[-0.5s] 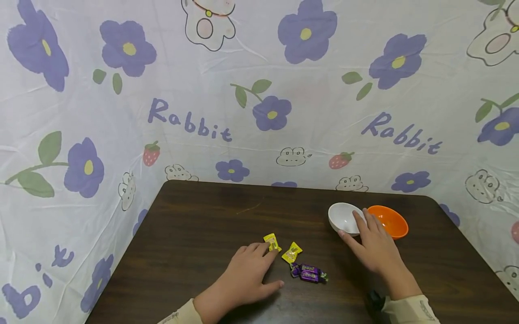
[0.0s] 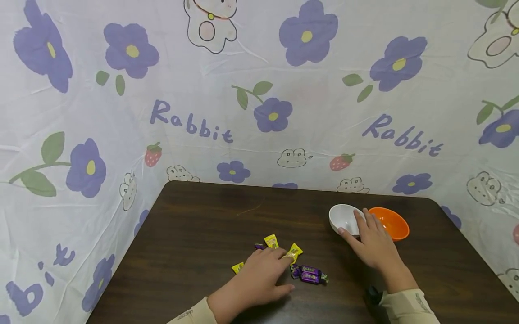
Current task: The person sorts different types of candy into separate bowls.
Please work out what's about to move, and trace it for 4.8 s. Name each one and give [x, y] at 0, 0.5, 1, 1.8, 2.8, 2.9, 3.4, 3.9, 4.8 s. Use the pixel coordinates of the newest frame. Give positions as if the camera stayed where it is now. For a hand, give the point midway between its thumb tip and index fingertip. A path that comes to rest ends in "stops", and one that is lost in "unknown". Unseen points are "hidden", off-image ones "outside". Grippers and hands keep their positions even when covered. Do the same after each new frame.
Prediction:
purple wrapped candy: [311, 279] [311, 279] [311, 279] [315, 282] [318, 292] [318, 291] [318, 279] [319, 275] [316, 257]
left hand: [294, 263] [308, 272] [311, 274] [307, 273] [307, 281] [308, 279] [308, 271] [310, 267] [312, 251]

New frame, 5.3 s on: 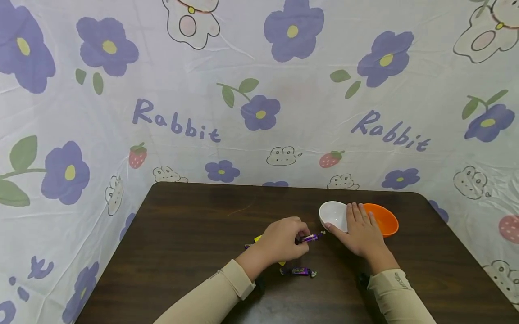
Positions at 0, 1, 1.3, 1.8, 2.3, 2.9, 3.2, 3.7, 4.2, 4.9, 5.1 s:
purple wrapped candy: [310, 238] [313, 216] [318, 214] [327, 215] [329, 213] [336, 222] stops
left hand: [307, 234] [310, 215] [313, 213] [322, 211] [323, 209] [314, 211] [306, 219] [303, 236] [304, 249] [300, 258] [300, 259]

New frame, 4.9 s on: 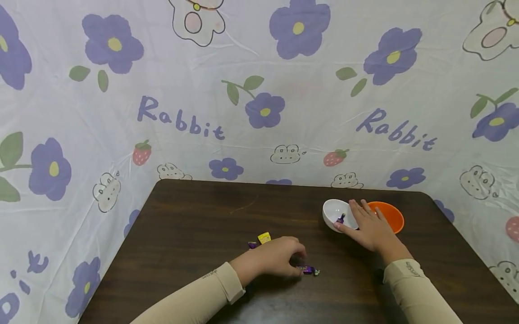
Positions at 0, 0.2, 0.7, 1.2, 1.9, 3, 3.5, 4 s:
purple wrapped candy: [306, 270] [306, 270] [306, 270] [306, 271] [310, 271] [309, 249] [305, 234] [311, 226]
left hand: [303, 256] [304, 257] [305, 260] [305, 263] [305, 263] [307, 241] [303, 229] [310, 222]

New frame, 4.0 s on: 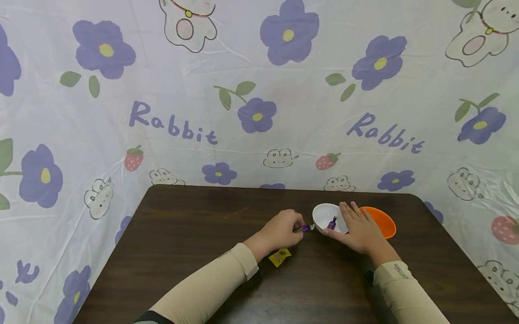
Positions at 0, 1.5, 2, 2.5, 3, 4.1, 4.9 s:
purple wrapped candy: [304, 229] [322, 224] stops
left hand: [303, 225] [318, 208] [309, 215] [283, 224] [261, 234] [249, 253] [252, 252]

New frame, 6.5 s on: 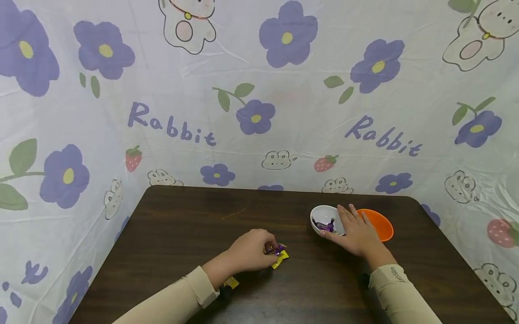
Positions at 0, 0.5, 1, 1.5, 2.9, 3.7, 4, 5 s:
purple wrapped candy: [276, 250] [288, 250] [299, 247] [311, 236] [325, 222] stops
left hand: [280, 246] [291, 244] [300, 243] [310, 233] [315, 209] [283, 220] [279, 228] [282, 240]

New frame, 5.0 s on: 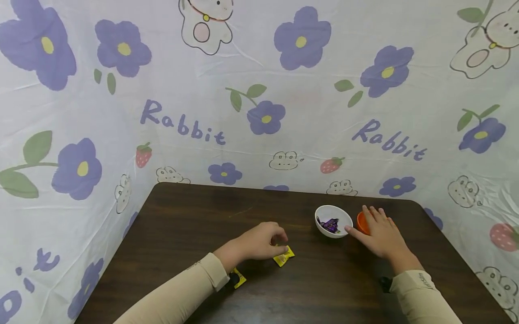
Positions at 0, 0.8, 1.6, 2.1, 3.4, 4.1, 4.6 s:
yellow wrapped candy: [284, 257] [284, 257] [286, 253] [286, 254] [290, 256] [296, 260] [301, 261]
left hand: [289, 238] [288, 243] [288, 247] [287, 250] [290, 250] [293, 253] [298, 254]
right hand: [350, 211] [367, 215] unknown

